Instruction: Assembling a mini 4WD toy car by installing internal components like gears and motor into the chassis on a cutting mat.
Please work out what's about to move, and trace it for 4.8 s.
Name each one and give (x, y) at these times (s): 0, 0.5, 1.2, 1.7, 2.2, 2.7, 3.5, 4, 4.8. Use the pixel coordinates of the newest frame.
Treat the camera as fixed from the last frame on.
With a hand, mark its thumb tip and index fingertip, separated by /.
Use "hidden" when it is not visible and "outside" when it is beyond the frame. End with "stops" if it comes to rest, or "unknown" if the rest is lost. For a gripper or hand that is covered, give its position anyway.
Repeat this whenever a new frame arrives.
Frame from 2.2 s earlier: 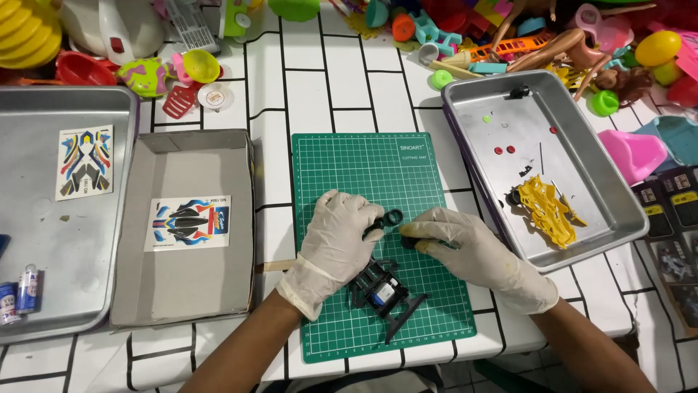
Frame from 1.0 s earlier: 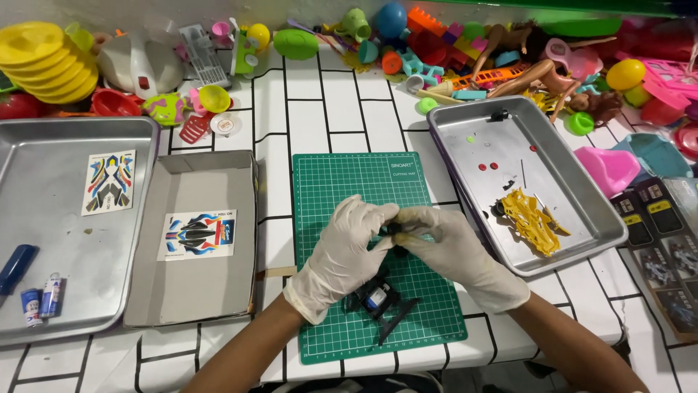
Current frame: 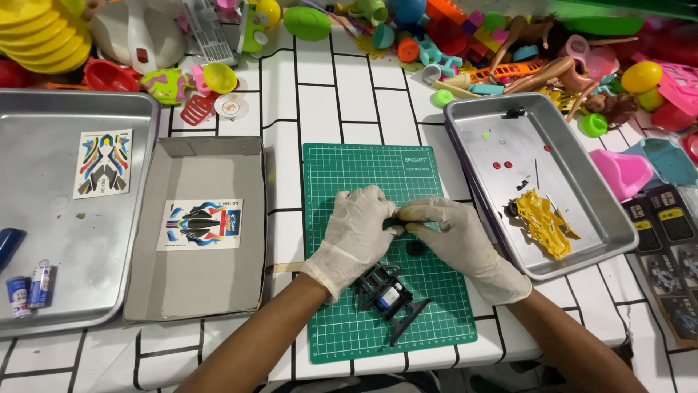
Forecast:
small black wheel: (414, 248) (414, 248) (414, 248) (414, 248) (414, 252) (411, 249) (412, 249) (415, 256) (405, 213)
thin metal axle: (537, 172) (537, 172) (537, 172) (537, 172) (537, 172) (537, 172) (537, 172) (537, 172) (412, 226)
left hand: (400, 232)/(389, 219) (396, 231)/(393, 221) (393, 228)/(384, 214) (394, 227)/(385, 216) (392, 225)/(383, 215) (393, 226)/(385, 215) (420, 258)/(401, 245) (416, 264)/(412, 252) (422, 228)/(411, 209)
right hand: (402, 227)/(400, 210) (410, 230)/(401, 221) (405, 224)/(394, 218) (406, 225)/(397, 222) (420, 251)/(406, 242) (417, 256)/(408, 252) (553, 180)/(548, 175) (542, 178)/(543, 171) (424, 234)/(415, 229)

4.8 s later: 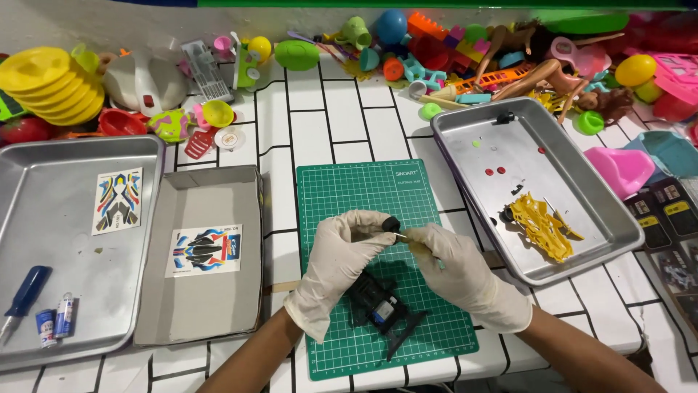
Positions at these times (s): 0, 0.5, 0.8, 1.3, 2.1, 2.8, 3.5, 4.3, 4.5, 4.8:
black toy car chassis: (377, 303) (377, 303) (377, 303) (377, 303) (377, 303) (374, 283) (375, 284) (378, 282) (385, 289) (392, 291)
small black wheel: (390, 225) (393, 226) (393, 225) (398, 229) (405, 238) (430, 229) (425, 234) (413, 244) (409, 251) (412, 253)
left hand: (408, 237)/(396, 220) (404, 236)/(399, 219) (384, 232)/(395, 216) (405, 236)/(402, 229) (417, 259)/(402, 212) (370, 263)/(348, 237) (372, 259)/(351, 244) (373, 267)/(356, 252) (377, 273)/(366, 256) (387, 277)/(373, 264)
right hand: (415, 243)/(406, 239) (429, 244)/(414, 236) (426, 245)/(411, 232) (436, 236)/(403, 223) (409, 246)/(407, 223) (431, 239)/(432, 218) (423, 243)/(424, 221) (410, 254)/(413, 231) (415, 259)/(415, 242) (413, 261)/(412, 244)

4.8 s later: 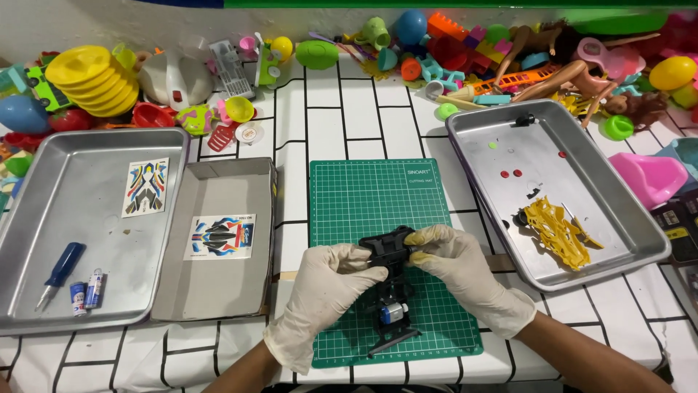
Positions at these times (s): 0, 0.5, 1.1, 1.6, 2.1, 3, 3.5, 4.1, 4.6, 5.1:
small black wheel: hidden hidden (415, 221) (356, 257) (347, 262) (349, 261) hidden hidden hidden (343, 260)
small black wheel: (412, 251) (402, 249) (399, 251) (400, 253) (402, 256) (402, 255) (400, 256) (397, 256) (396, 256) (389, 251)
left hand: (386, 272)/(373, 260) (375, 265)/(359, 238) (368, 246)/(356, 225) (356, 266)/(356, 245) (346, 267)/(351, 247) (354, 266)/(352, 248) (345, 272)/(350, 250) (344, 264)/(348, 256) (343, 261)/(340, 271) (343, 281)/(338, 243)
right hand: (414, 259)/(414, 242) (399, 256)/(403, 240) (411, 229)/(414, 213) (395, 265)/(387, 248) (402, 261)/(395, 240) (399, 262)/(395, 240) (400, 263)/(398, 243) (400, 262)/(397, 250) (397, 264)/(395, 251) (521, 219)/(524, 197)

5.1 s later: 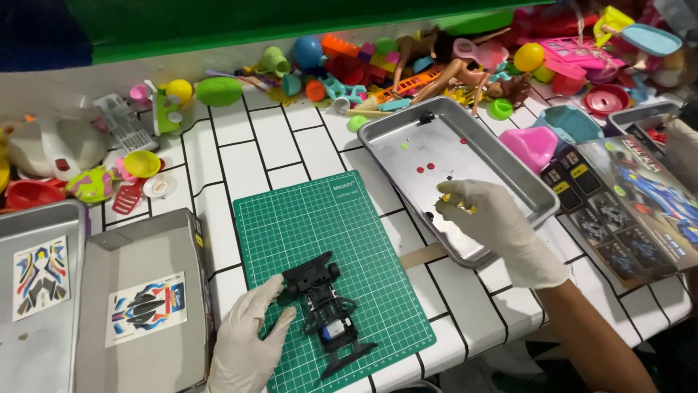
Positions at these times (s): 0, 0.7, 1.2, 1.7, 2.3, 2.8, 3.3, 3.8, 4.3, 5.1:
small black wheel: (441, 207) (441, 207) (439, 212) (325, 275) (320, 273) (321, 275) (324, 277) (340, 274) (322, 280) (330, 292)
yellow plastic parts sprue: (456, 201) (470, 168) (477, 176) stops
left hand: (293, 313)/(278, 276) (290, 314)/(280, 278) (289, 314)/(277, 279) (321, 288)/(315, 268) (319, 282)/(315, 267) (316, 281)/(316, 266) (322, 285)/(321, 265) (321, 287)/(313, 260) (333, 290)/(334, 272) (339, 301)/(345, 295)
right hand: (440, 208)/(438, 188) (478, 176)/(491, 136) (434, 219)/(418, 214) (336, 277)/(329, 263) (328, 290)/(326, 260) (329, 289)/(327, 260) (330, 292)/(328, 267) (333, 284)/(336, 264) (327, 281)/(322, 270) (334, 281)/(321, 277)

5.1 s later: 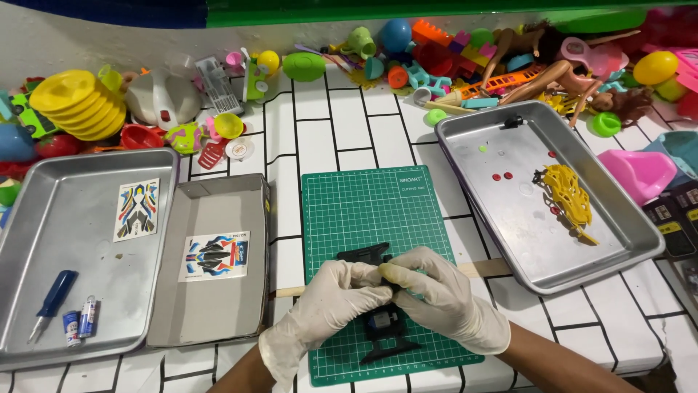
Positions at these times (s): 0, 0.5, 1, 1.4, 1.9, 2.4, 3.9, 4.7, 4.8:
small black wheel: (388, 282) (386, 283) (383, 285) (381, 289) (509, 201) (515, 219) stops
small black wheel: (513, 121) (513, 121) (513, 121) (513, 121) (513, 121) (515, 121) (367, 269) stops
left hand: (393, 293)/(400, 288) (396, 293)/(404, 286) (378, 291)/(379, 283) (382, 297)/(383, 282) (341, 278)/(332, 251) (336, 272)/(332, 252) (366, 279)/(355, 266) (372, 285)/(361, 276) (370, 284)/(366, 268)
right hand: (392, 272)/(385, 265) (386, 280)/(391, 277) (382, 290)/(391, 261) (394, 292)/(402, 271) (507, 214)/(501, 194) (521, 130)/(524, 116) (385, 271)/(385, 234) (378, 281)/(375, 266) (377, 279)/(374, 265)

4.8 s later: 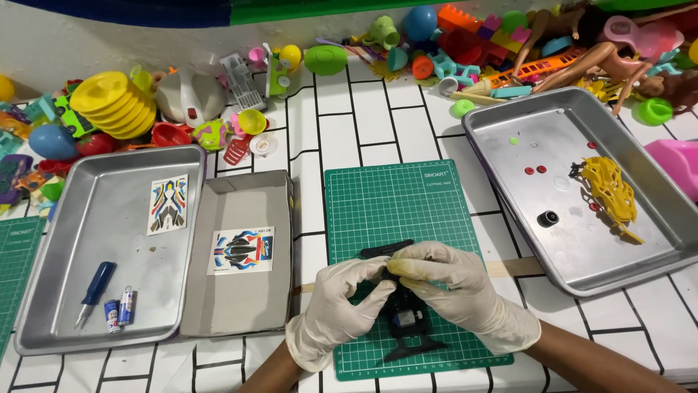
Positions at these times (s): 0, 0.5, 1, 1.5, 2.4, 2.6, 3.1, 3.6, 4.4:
small black wheel: (388, 272) (385, 274) (396, 285) (436, 272) (357, 245) (357, 247) (354, 245) (352, 245) (360, 251)
yellow plastic parts sprue: (609, 191) (609, 191) (609, 191) (609, 191) (609, 191) (609, 191) (606, 179) (608, 177) (591, 179)
left hand: (393, 285)/(389, 268) (391, 283)/(390, 263) (396, 288)/(401, 273) (379, 277)/(385, 260) (355, 254)/(359, 227) (351, 248)/(359, 229) (350, 250)/(359, 241) (351, 250)/(359, 240) (367, 255)/(369, 241)
right hand: (401, 279)/(397, 266) (403, 286)/(402, 273) (404, 269)/(393, 262) (414, 260)/(420, 246) (436, 241)/(457, 205) (545, 185)/(544, 169) (634, 208)/(618, 200) (620, 213)/(621, 211) (630, 210)/(610, 191)

